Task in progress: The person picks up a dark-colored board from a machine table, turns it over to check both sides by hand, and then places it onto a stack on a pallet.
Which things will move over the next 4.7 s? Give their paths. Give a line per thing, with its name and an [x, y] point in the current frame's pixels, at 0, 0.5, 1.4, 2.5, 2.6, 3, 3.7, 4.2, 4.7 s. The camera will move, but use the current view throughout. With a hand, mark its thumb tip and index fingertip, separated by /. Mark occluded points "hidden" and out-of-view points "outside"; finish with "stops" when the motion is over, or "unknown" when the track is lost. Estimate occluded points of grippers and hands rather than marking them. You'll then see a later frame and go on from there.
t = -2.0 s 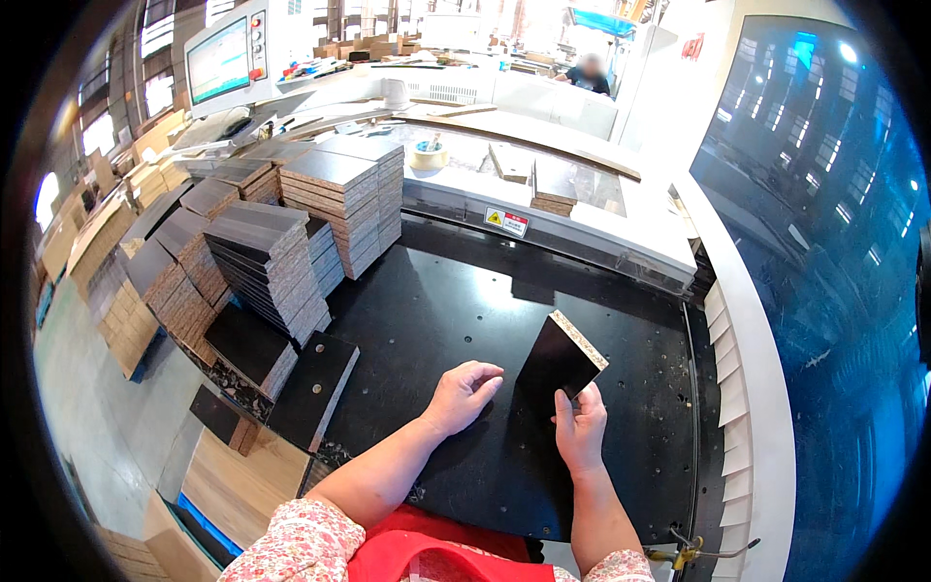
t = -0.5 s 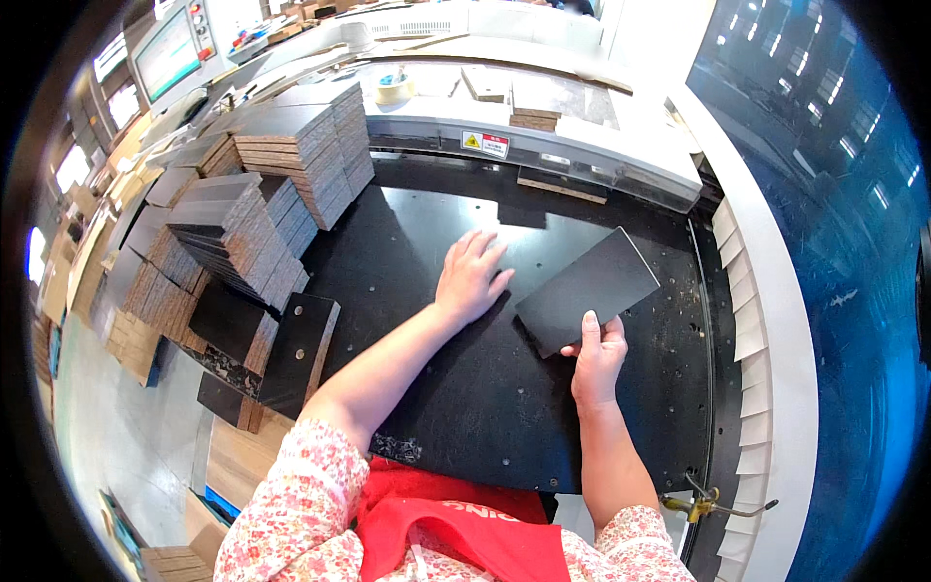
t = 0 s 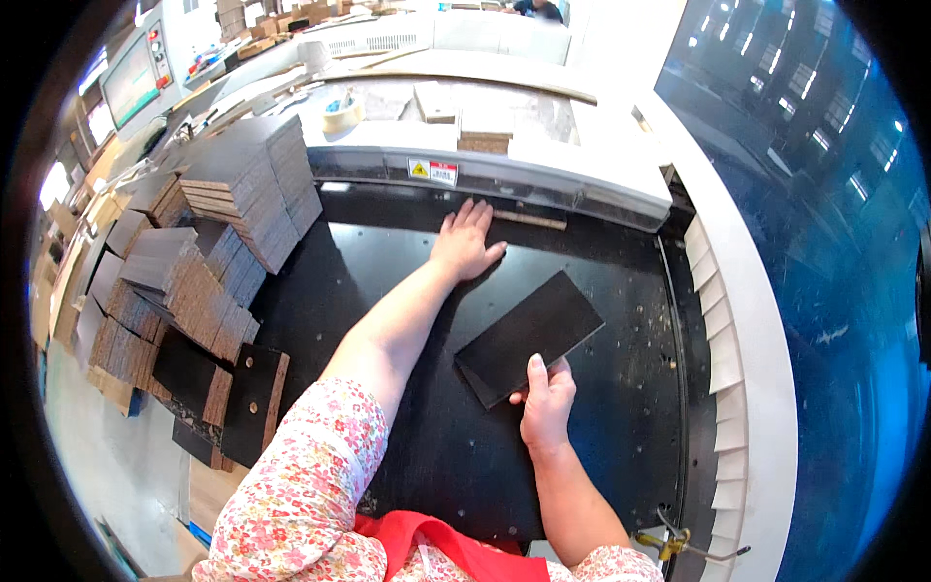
plain black chipboard panel: [528, 338] [529, 349] [603, 374] [636, 258] [637, 255] [638, 238] [640, 231] [646, 233] [648, 232]
black chipboard panel with two holes: [522, 214] [473, 269] [433, 332] stops
left hand: [502, 245]/[487, 206] [449, 307]/[447, 284] [392, 365]/[389, 334] [384, 369]/[383, 335] stops
right hand: [535, 354]/[530, 352] [542, 351]/[534, 347] [613, 386]/[614, 374] [638, 271]/[635, 262] [639, 267]/[636, 258] [652, 249]/[655, 251] [608, 245]/[633, 248] [609, 236]/[632, 244] [609, 238]/[644, 252]

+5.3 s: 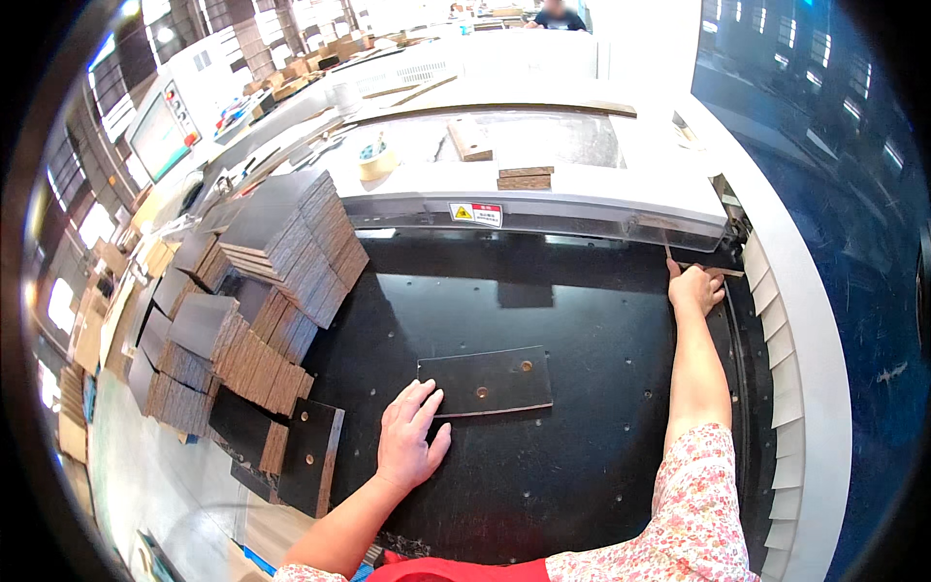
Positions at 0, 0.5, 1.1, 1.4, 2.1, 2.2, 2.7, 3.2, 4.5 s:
plain black chipboard panel: [701, 258] [699, 258] [708, 319] stops
black chipboard panel with two holes: [484, 381] [484, 381] [475, 372] [487, 388] [691, 372] [746, 327] [771, 330] [766, 330] [750, 342]
left hand: [444, 428]/[439, 393] [448, 426]/[441, 391] [454, 409]/[439, 374] [463, 414]/[452, 389] [521, 447]/[523, 437] stops
right hand: [670, 261]/[703, 270] [669, 261]/[701, 269] [504, 373]/[517, 335] [508, 425]/[526, 373] [713, 381]/[717, 373] [750, 360]/[756, 357] [760, 348]/[765, 352] [755, 351]/[764, 346] [753, 350]/[766, 332]

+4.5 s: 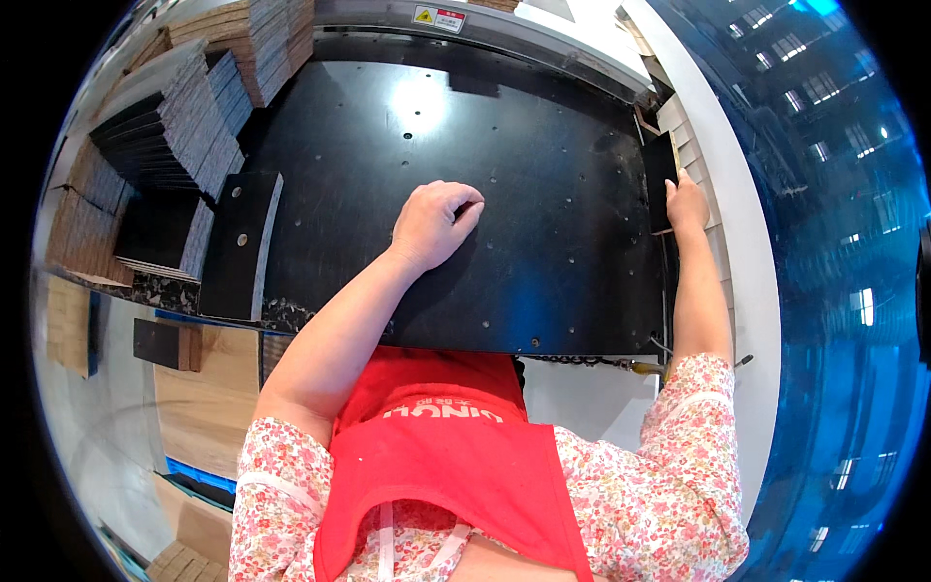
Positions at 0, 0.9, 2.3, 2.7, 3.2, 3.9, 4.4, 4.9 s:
black chipboard panel with two holes: [662, 178] [624, 183] [671, 197] [685, 191] [689, 194] [564, 188] [373, 255] [244, 231]
left hand: [477, 207]/[475, 203] [476, 208]/[475, 205] [478, 207]/[476, 203] [477, 207]/[475, 205] [477, 208]/[476, 205] [458, 187]/[461, 186] [313, 276]/[330, 281] [261, 302]/[265, 290]
right hand: [665, 183]/[676, 174] [621, 207]/[657, 174] [675, 193]/[690, 182] [670, 203]/[677, 203] [673, 205]/[682, 206] [584, 185]/[580, 168] [475, 169]/[470, 171] [471, 194]/[459, 185]

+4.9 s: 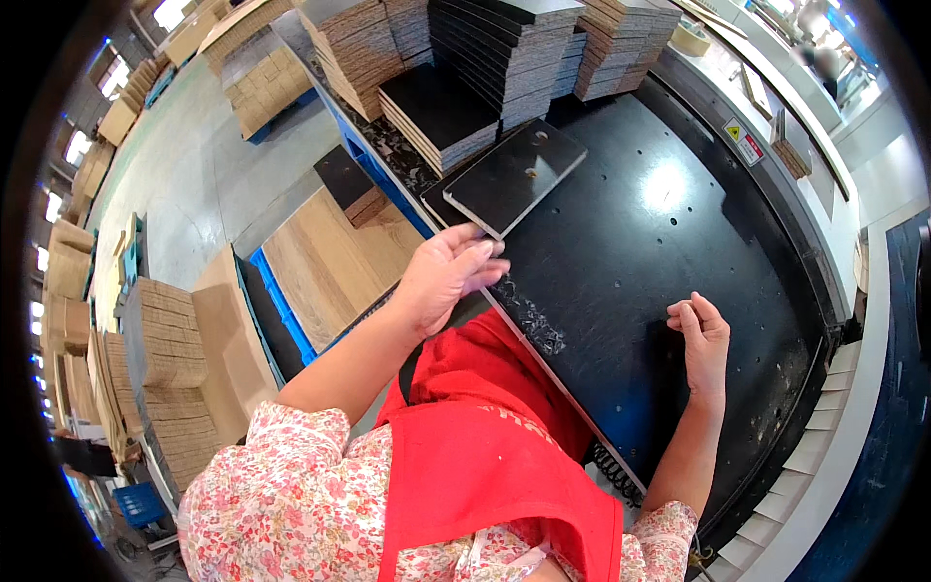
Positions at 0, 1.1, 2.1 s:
left hand: [483, 238]/[490, 232] [459, 238]/[435, 178] [453, 210]/[413, 163]

